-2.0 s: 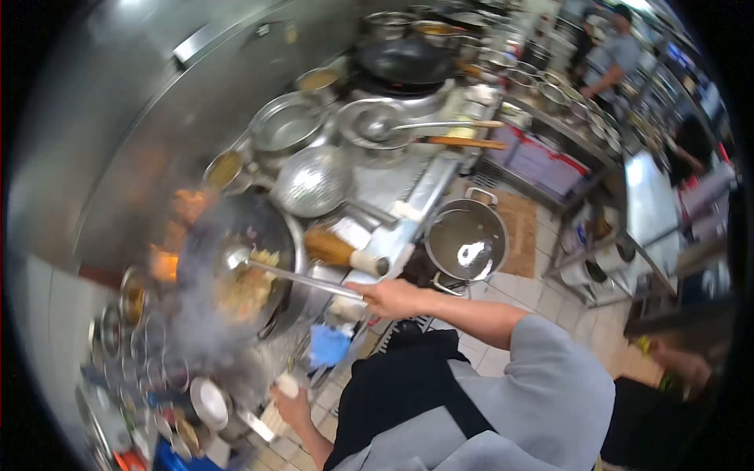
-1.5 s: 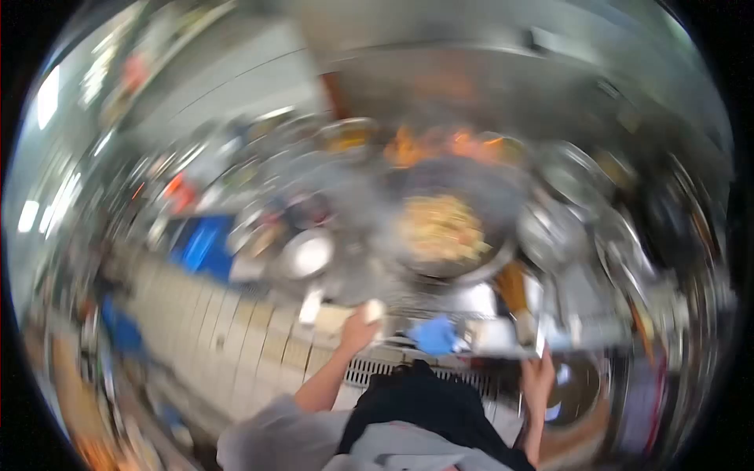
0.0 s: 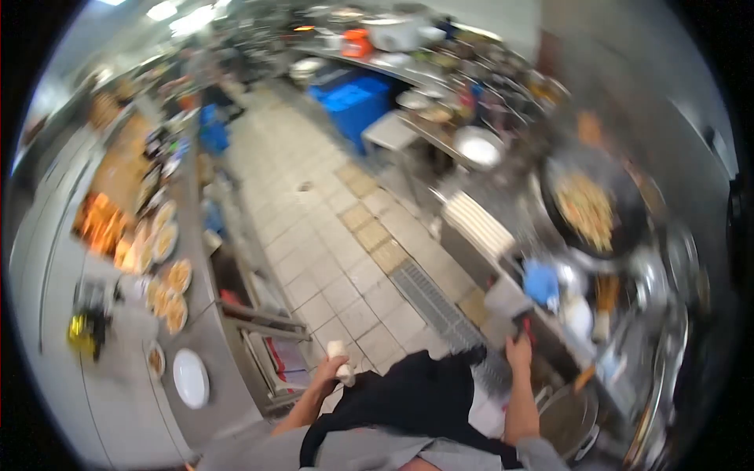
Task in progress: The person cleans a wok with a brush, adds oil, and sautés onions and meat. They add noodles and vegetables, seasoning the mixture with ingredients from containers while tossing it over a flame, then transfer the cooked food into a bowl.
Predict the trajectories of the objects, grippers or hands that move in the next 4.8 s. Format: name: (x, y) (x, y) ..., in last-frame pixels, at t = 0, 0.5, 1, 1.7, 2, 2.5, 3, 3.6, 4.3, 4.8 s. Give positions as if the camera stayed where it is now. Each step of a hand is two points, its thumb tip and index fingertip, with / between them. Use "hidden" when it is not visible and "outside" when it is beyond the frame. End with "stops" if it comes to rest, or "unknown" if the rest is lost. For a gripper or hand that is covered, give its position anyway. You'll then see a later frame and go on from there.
black wok: (593, 204) (593, 204) (593, 204) (593, 204) (593, 204) (591, 202) (584, 218) (582, 220) (590, 216) (591, 203)
long steel ladle with wooden grip: (617, 336) (617, 336) (621, 332) (624, 237) (601, 227) (611, 253) (607, 253) (614, 251) (612, 234) (573, 134)
bunched white cloth: (341, 360) (321, 360) (365, 318) (476, 252) (516, 241) (565, 233) (535, 261) (532, 256) (544, 232) (500, 216)
left hand: (345, 359)/(346, 356) (325, 357)/(331, 356) (374, 313)/(377, 309) (489, 245)/(490, 244) (527, 229)/(527, 232) (576, 221)/(575, 226) (543, 256)/(545, 253) (545, 251)/(548, 246) (551, 228)/(552, 227) (514, 227)/(505, 206)
right hand: (509, 339)/(520, 331) (519, 418)/(509, 416) (584, 369)/(588, 370) (618, 257)/(617, 255) (608, 263)/(614, 244) (596, 313)/(606, 302) (604, 296)/(616, 280) (611, 291)/(625, 272) (611, 272)/(621, 260) (563, 142)/(570, 136)

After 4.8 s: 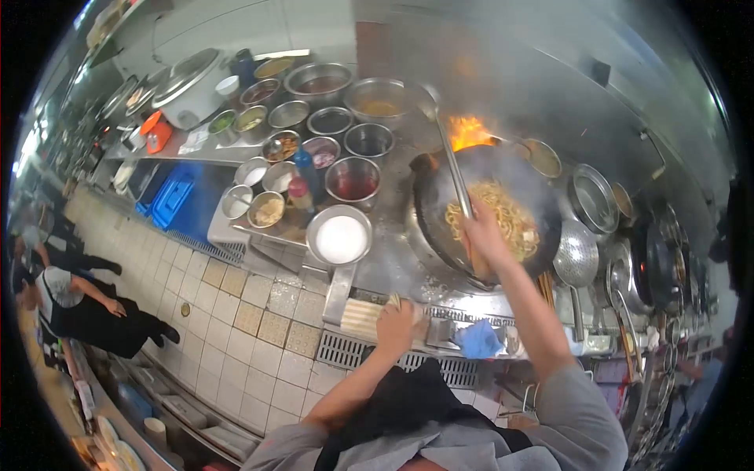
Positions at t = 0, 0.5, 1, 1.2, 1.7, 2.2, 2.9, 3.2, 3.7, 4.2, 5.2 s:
long steel ladle with wooden grip: (455, 174) (399, 123) (522, 271) (547, 293) (574, 314) stops
pink-capped squeeze bottle: (300, 198) (300, 198) (300, 198) (295, 196) (430, 214) (487, 269) (459, 259) (376, 229) (286, 190) stops
blue squeeze bottle: (307, 172) (307, 172) (307, 172) (307, 172) (307, 172) (307, 172) (307, 172) (307, 172) (307, 172) (312, 174) (501, 228)
left hand: (430, 325)/(407, 302) (377, 303)/(356, 283) (318, 204)/(299, 195) (311, 204)/(294, 198) (423, 229)/(423, 192) (466, 282)/(480, 252) (448, 280)/(446, 250) (386, 241)/(370, 209) (301, 191)/(282, 183) (332, 193)/(307, 176) (494, 236)/(506, 219)
right hand: (459, 217)/(461, 196) (394, 121)/(399, 128) (523, 323)/(528, 300) (535, 346)/(551, 324) (580, 350)/(590, 337) (497, 369)/(506, 359) (483, 376)/(501, 360) (466, 393)/(481, 382) (455, 400)/(468, 400) (448, 400)/(460, 401) (466, 406)/(474, 406)

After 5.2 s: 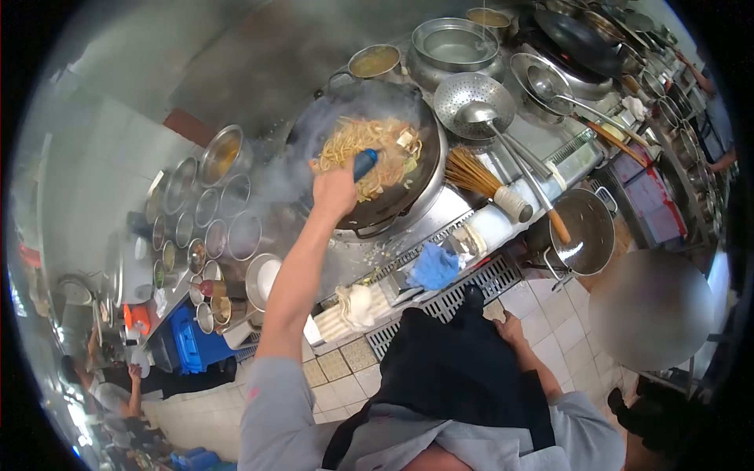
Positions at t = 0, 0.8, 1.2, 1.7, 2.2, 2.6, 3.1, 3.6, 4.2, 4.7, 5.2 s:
black wok: (363, 155) (363, 155) (363, 155) (363, 155) (363, 155) (363, 155) (363, 155) (357, 152) (357, 161) (379, 193) (373, 171)
long steel ladle with wooden grip: (521, 168) (521, 168) (521, 168) (524, 167) (410, 200) (430, 213) (448, 208) (421, 213) (493, 246) (436, 198) (430, 188)
bunched white cloth: (356, 305) (356, 305) (356, 305) (356, 305) (356, 305) (356, 305) (349, 304) (359, 246) (364, 250) (400, 297) (400, 266)
blue squeeze bottle: (353, 168) (326, 199) (288, 241) (193, 263) (215, 261) stops
left hand: (347, 184)/(345, 160) (324, 214)/(317, 187) (300, 241)/(274, 219) (204, 254)/(183, 262) (223, 253)/(211, 266) (322, 298)/(298, 286) (355, 308)/(342, 295) (342, 232)/(362, 229) (363, 236)/(370, 235) (400, 292)/(395, 282) (399, 263)/(397, 256)
right hand: (495, 320)/(506, 311) (533, 295)/(540, 288) (577, 236)/(570, 235) (545, 226)/(548, 224) (452, 270)/(449, 230) (484, 270)/(467, 234) (507, 256)/(485, 222) (467, 264)/(456, 229) (552, 304)/(540, 265) (509, 255)/(493, 214) (492, 238)/(480, 206)

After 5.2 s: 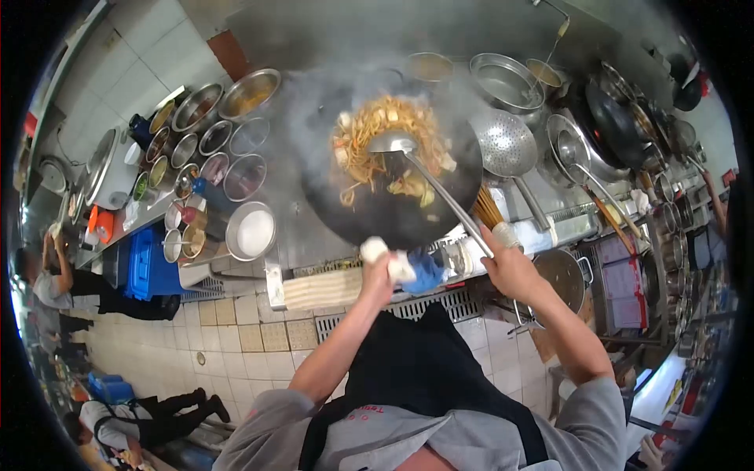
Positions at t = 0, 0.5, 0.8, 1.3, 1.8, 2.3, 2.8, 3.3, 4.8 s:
black wok: (391, 165) (388, 179) (383, 148) stops
long steel ladle with wooden grip: (445, 198) (453, 192) (475, 213) (430, 177) (408, 191) (449, 204) (474, 216) (465, 226) (460, 186)
bunched white cloth: (388, 259) (382, 275) (372, 218) (345, 277) (319, 284) (319, 283) (316, 284) (319, 282) (357, 312)
left hand: (390, 256)/(390, 249) (384, 263)/(385, 257) (374, 207)/(374, 207) (350, 265)/(342, 262) (328, 274)/(320, 272) (323, 274)/(320, 272) (318, 273)/(316, 271) (322, 274)/(319, 272) (352, 307)/(346, 303)
right hand: (488, 260)/(487, 229) (503, 254)/(499, 218) (536, 263)/(525, 230) (453, 227)/(454, 200) (453, 237)/(444, 205) (488, 265)/(487, 236) (514, 296)/(513, 268) (488, 312)/(492, 279) (517, 230)/(504, 208)

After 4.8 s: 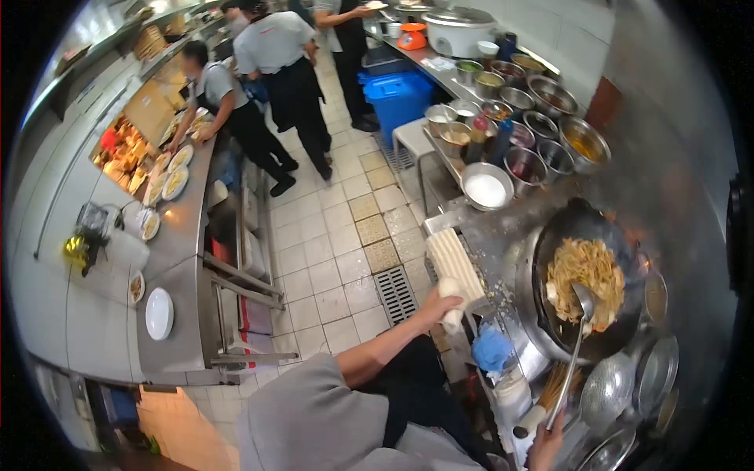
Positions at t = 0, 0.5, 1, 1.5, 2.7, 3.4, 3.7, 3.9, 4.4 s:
black wok: (587, 283) (587, 283) (587, 286) (572, 294) (587, 283) (587, 283) (560, 300) (584, 289) (571, 298)
long steel ladle with wooden grip: (571, 365) (570, 337) (563, 366) (539, 367) (564, 396) (580, 344) (568, 380) (559, 380) (551, 387)
bunched white cloth: (450, 303) (483, 304) (535, 297) (520, 312) (533, 295) (536, 300) (508, 330) (533, 314) (522, 318)
left hand: (460, 297)/(458, 291) (492, 300)/(494, 299) (550, 281)/(542, 300) (530, 309)/(532, 311) (543, 293)/(542, 291) (548, 297)/(545, 302) (525, 322)/(528, 321) (539, 313)/(540, 315) (535, 316)/(537, 318)
right hand: (545, 427)/(563, 408) (536, 386)/(558, 373) (491, 416)/(516, 412) (478, 436)/(507, 425) (518, 446)/(545, 431) (540, 382)/(562, 369) (501, 451)/(532, 435) (512, 437)/(539, 422) (492, 458)/(519, 438)

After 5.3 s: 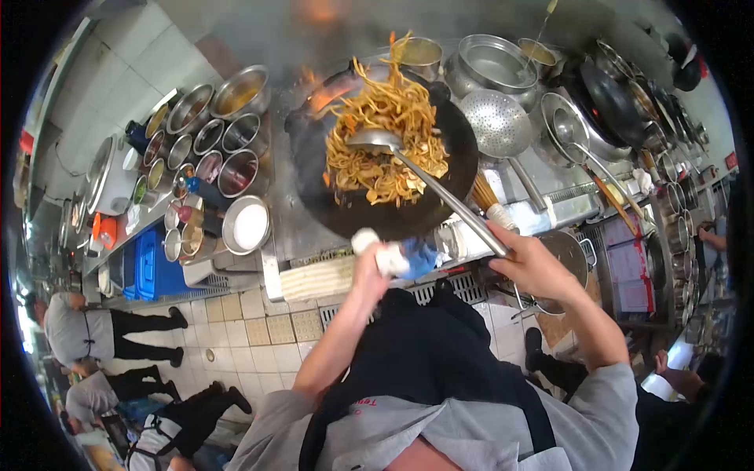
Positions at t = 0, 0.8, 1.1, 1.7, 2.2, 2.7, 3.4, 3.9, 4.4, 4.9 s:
black wok: (384, 159) (383, 159) (394, 156) (412, 167) (427, 173) (415, 172) (436, 329) (404, 120) hidden hidden
long steel ladle with wooden grip: (445, 197) (466, 187) (479, 203) (494, 245) (494, 245) (454, 265) (370, 437) (154, 85) hidden outside
bunched white cloth: (381, 251) (361, 238) (376, 261) (380, 274) (363, 273) (345, 271) (309, 305) (352, 25) (404, 461) outside
red valve lever: hidden hidden hidden hidden (440, 267) hidden hidden (486, 137) (486, 137) hidden
left hand: (383, 242)/(384, 238) (366, 233)/(367, 229) (380, 260)/(372, 247) (397, 261)/(399, 256) (411, 253)/(411, 255) (356, 257)/(345, 264) (310, 279)/(315, 286) (355, 32)/(364, 50) (378, 436)/(405, 451) outside
right hand: (496, 264)/(491, 222) (503, 261)/(503, 227) (494, 259)/(486, 238) (453, 281)/(455, 271) (453, 282)/(453, 265) (465, 278)/(435, 284) (337, 437)/(342, 422) (136, 95)/(165, 104) (71, 384)/(100, 412) outside

